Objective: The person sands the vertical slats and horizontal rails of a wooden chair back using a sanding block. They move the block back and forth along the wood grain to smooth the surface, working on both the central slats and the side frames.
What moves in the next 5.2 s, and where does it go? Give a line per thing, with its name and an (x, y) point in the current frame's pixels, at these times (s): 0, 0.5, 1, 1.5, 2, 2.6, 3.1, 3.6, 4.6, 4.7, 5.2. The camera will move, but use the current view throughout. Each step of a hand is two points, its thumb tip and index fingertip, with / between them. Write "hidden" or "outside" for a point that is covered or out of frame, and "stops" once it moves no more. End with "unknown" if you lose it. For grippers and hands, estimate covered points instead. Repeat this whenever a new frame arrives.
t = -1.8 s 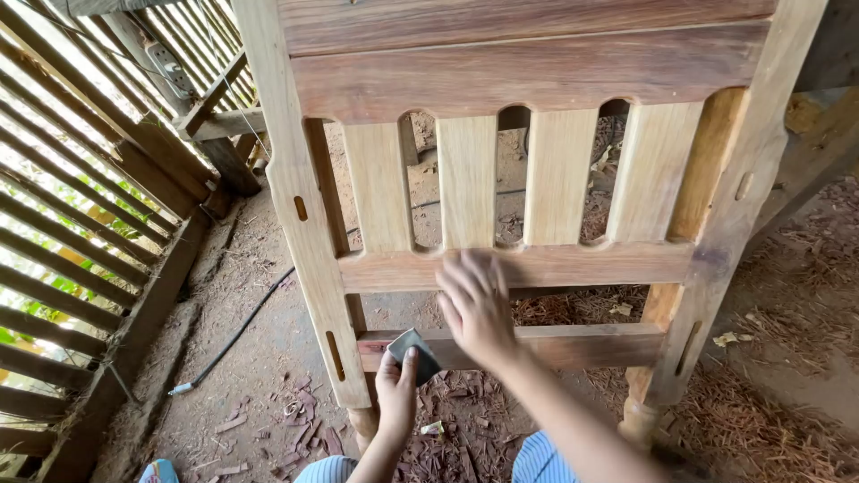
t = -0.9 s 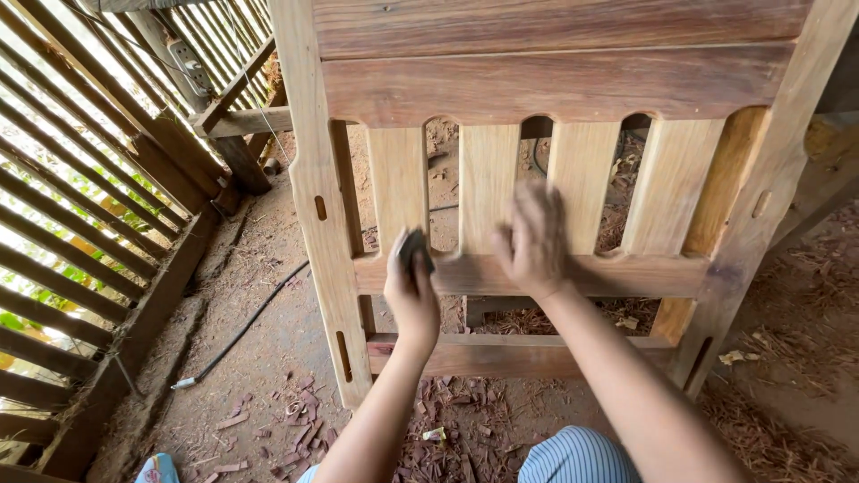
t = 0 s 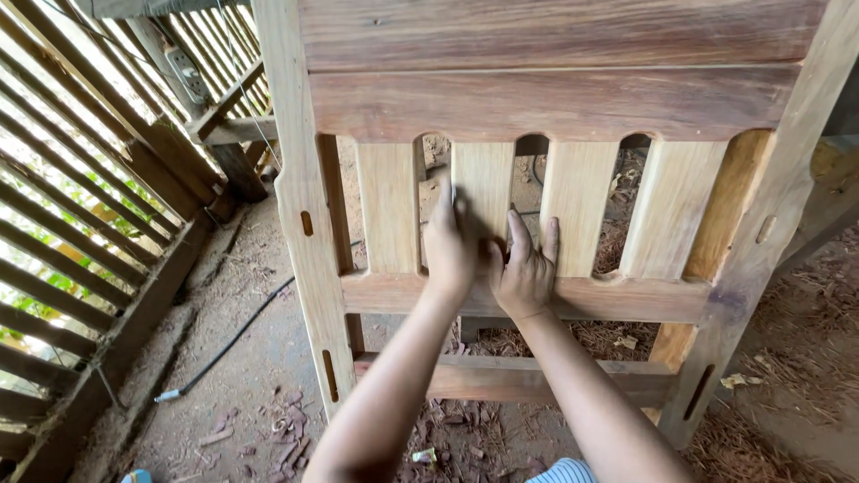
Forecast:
gray folded sandpaper: (454, 196) (452, 145) (449, 144) (449, 147) (452, 147) (455, 175) (452, 169) (467, 305) (474, 343) (458, 335) (406, 270)
left hand: (461, 203)/(448, 173) (459, 158)/(451, 138) (454, 162)/(473, 163) (455, 158)/(446, 137) (461, 167)/(444, 138) (463, 185)/(449, 156) (456, 184)/(443, 156) (460, 317)/(473, 299) (432, 308)/(422, 260) (425, 344)/(435, 301) (402, 391)/(392, 354)
right hand: (492, 241)/(517, 210) (491, 243)/(518, 210) (492, 244)/(515, 209) (495, 243)/(516, 211) (498, 242)/(517, 210) (500, 243)/(519, 214) (502, 242)/(518, 211) (480, 316)/(500, 286) (472, 353)/(478, 330) (456, 347)/(466, 323) (396, 299)/(401, 270)

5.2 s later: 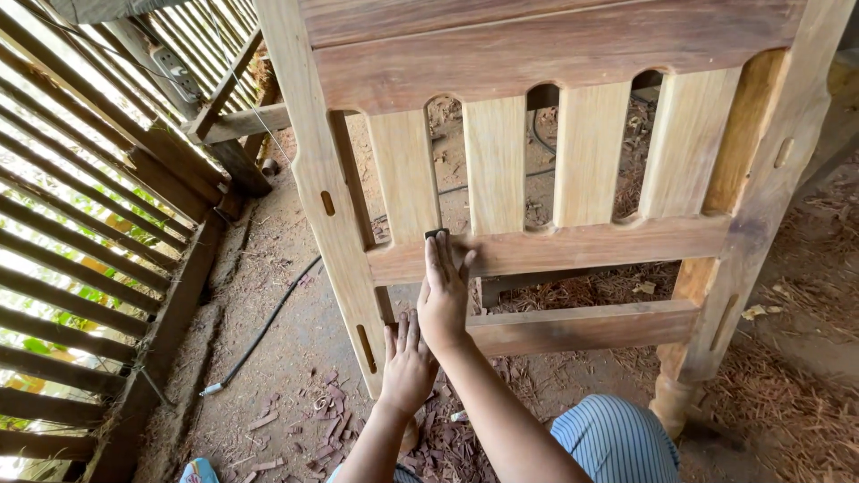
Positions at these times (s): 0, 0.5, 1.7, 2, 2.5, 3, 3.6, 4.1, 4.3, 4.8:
gray folded sandpaper: (436, 236) (433, 220) (443, 203) (440, 188) (443, 191) (445, 191) (527, 160) (523, 107) (525, 144) (529, 114)
left hand: (441, 356)/(427, 323) (443, 359)/(426, 322) (454, 362)/(420, 318) (455, 357)/(420, 314) (456, 358)/(422, 314) (459, 352)/(421, 308) (485, 159)/(453, 134) (476, 160)/(488, 159) (469, 161)/(484, 166) (467, 160)/(483, 173)
right hand: (430, 266)/(432, 237) (424, 253)/(431, 221) (431, 243)/(441, 201) (432, 223)/(444, 177) (434, 227)/(444, 179) (452, 229)/(454, 179) (516, 170)/(535, 128) (510, 144)/(523, 105) (513, 170)/(524, 131) (518, 159)/(519, 118)

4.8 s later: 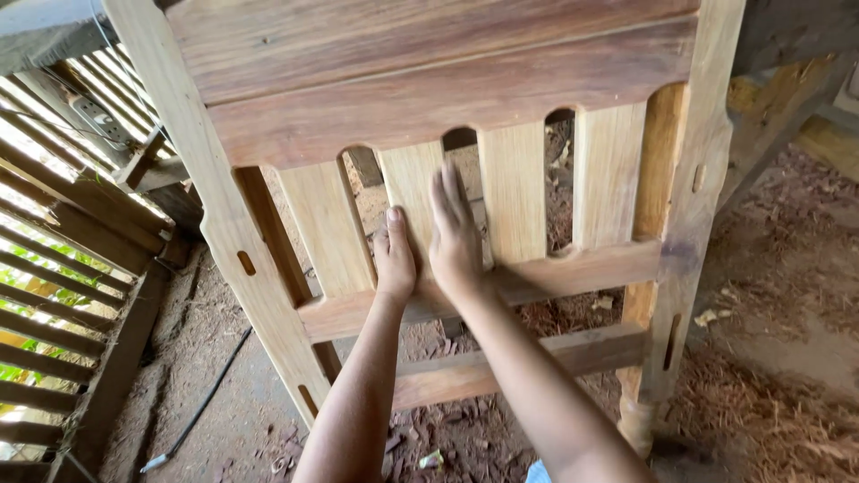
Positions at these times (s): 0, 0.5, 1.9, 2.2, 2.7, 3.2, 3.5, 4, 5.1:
gray folded sandpaper: (444, 166) (447, 157) (454, 215) (454, 220) (459, 245) (457, 252) (452, 170) (458, 200) (461, 231)
left hand: (392, 212)/(414, 220) (395, 211)/(407, 227) (393, 211)/(398, 212) stops
right hand: (441, 210)/(431, 174) (440, 190)/(451, 152) (442, 229)/(458, 189) (449, 249)/(447, 192) (456, 271)/(459, 216) (455, 275)/(456, 216) (446, 201)/(459, 156) (452, 217)/(461, 186) (466, 263)/(469, 225)

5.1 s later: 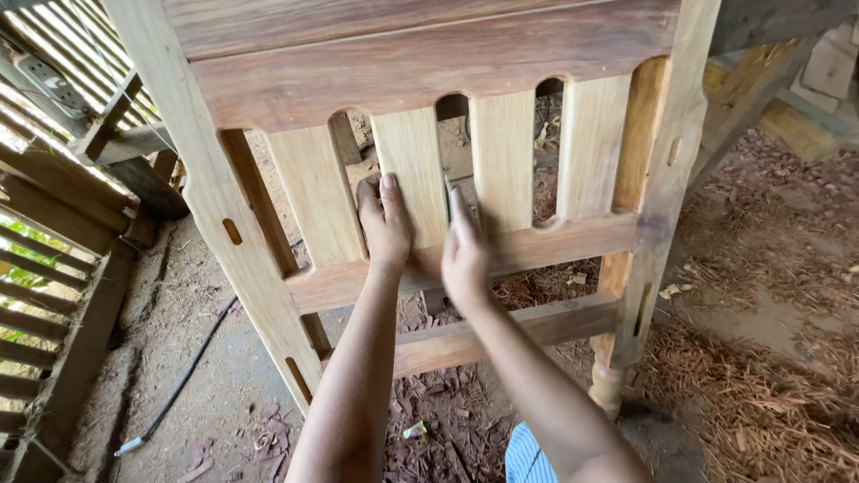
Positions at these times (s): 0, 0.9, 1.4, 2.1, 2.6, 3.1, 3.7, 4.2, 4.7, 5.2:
gray folded sandpaper: (448, 199) (476, 189) (470, 184) (465, 226) (460, 194) (460, 229) (529, 202) (525, 159) (529, 189) (527, 188)
left hand: (385, 177)/(389, 183) (384, 179)/(398, 195) (383, 180)/(402, 195) (380, 179)/(398, 204) (382, 180)/(399, 204) (382, 179)/(400, 197) stops
right hand: (452, 230)/(456, 193) (468, 223)/(456, 220) (477, 163)/(468, 163) (460, 202)/(465, 206) (459, 171)/(468, 178) (470, 238)/(461, 238) (530, 212)/(533, 202) (514, 175)/(528, 140) (521, 190)/(537, 159) (511, 195)/(522, 176)

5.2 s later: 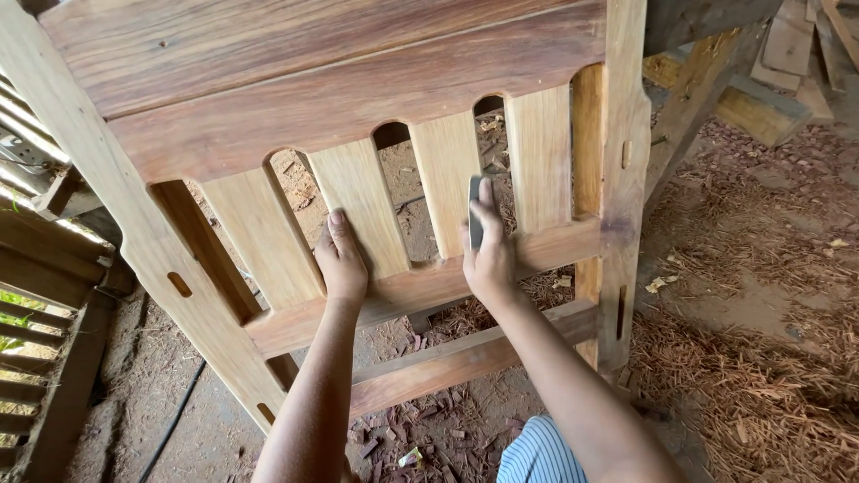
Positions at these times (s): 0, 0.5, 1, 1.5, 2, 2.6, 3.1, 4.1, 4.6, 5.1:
gray folded sandpaper: (476, 212) (474, 182) (479, 171) (472, 150) (461, 125) (484, 140) (485, 153) (487, 179) (494, 188) (533, 181)
right hand: (463, 220)/(468, 202) (458, 202)/(475, 167) (473, 188)/(474, 166) (472, 168)/(467, 139) (452, 151)/(472, 106) (484, 148)/(470, 161) (491, 145)/(490, 174) (476, 175)/(476, 198) (482, 193)/(487, 175) (561, 172)/(565, 172)

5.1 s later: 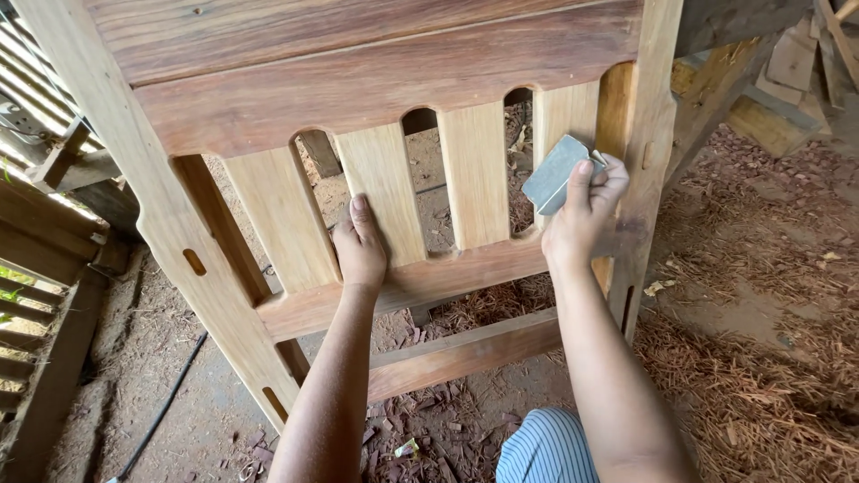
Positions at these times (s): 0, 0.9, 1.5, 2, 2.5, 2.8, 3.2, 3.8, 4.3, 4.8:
gray folded sandpaper: (557, 174) (645, 138) (611, 139) (632, 106) (618, 73) (621, 67) (628, 63) (631, 70) (622, 74) (608, 74)
right hand: (587, 167)/(590, 168) (677, 90)/(660, 100) (590, 153)/(639, 110) (611, 117)/(630, 88) (598, 76)/(613, 76) (608, 71)/(602, 84) (618, 62)/(610, 77) (614, 69)/(602, 84) (661, 35)/(654, 41) (634, 36)/(620, 49)

